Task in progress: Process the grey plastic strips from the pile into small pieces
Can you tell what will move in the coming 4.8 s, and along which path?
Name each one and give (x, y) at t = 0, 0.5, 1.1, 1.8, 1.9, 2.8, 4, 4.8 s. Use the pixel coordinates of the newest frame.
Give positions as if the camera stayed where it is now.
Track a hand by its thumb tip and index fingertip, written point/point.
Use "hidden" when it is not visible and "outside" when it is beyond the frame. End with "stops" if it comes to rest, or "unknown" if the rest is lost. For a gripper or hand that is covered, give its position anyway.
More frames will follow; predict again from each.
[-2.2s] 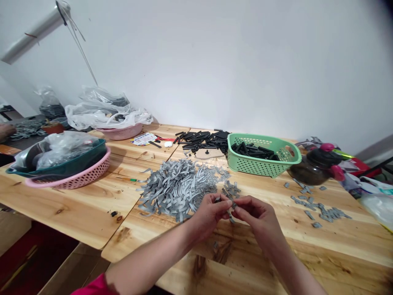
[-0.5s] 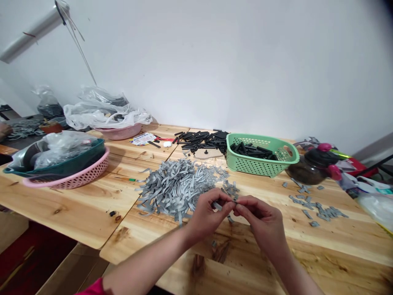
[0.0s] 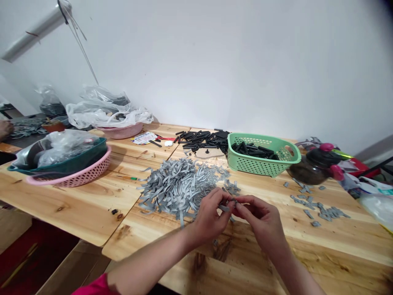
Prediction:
grey plastic strip: (234, 202) (235, 203) (236, 204) (232, 211) (232, 211) (231, 204) (231, 201) (235, 201)
small bunch of grey plastic pieces: (222, 208) (220, 208) (219, 205) (217, 206) (218, 206) (218, 200) (221, 208) (210, 191)
left hand: (233, 205)/(235, 207) (235, 205)/(233, 213) (237, 205)/(232, 211) (231, 212)/(233, 213) (229, 212)/(231, 214) (231, 208)/(230, 208) (228, 203)/(232, 203) (224, 190)/(224, 193)
right hand: (236, 206)/(234, 201) (237, 207)/(236, 204) (237, 207)/(237, 204) (236, 213)/(234, 212) (235, 213)/(234, 211) (231, 209)/(231, 208) (235, 208)/(231, 203) (238, 207)/(236, 203)

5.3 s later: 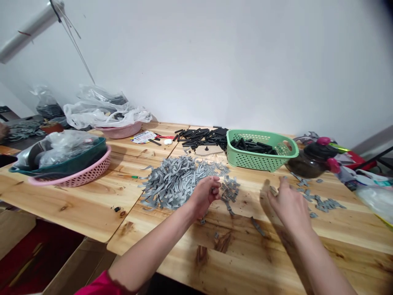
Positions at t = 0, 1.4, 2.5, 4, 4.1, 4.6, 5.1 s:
grey plastic strip: (257, 226) (228, 194) (233, 193) (235, 192) (235, 192) (234, 192) (231, 193)
small bunch of grey plastic pieces: (214, 191) (212, 191) (214, 195) (217, 200) (217, 200) (216, 199) (216, 195)
left hand: (222, 184)/(222, 182) (230, 188)/(225, 186) (233, 193)/(228, 190) (235, 196)/(234, 195) (235, 196)/(234, 195) (234, 194)/(233, 192) (229, 189)/(229, 194)
right hand: (265, 188)/(270, 180) (233, 200)/(230, 197) (234, 196)/(235, 191) (236, 196)/(233, 197) (236, 195)/(233, 197) (237, 196)/(234, 198) (232, 197)/(228, 196)

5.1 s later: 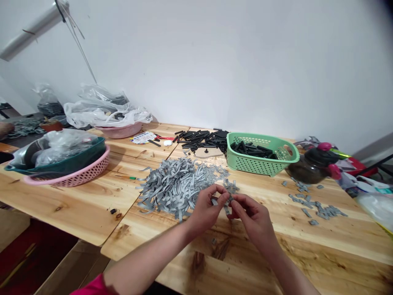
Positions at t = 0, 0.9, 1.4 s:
left hand: (229, 194)/(228, 199) (220, 192)/(221, 185) (237, 209)/(238, 197)
right hand: (231, 202)/(227, 200) (273, 184)/(281, 180) (229, 205)/(225, 202)

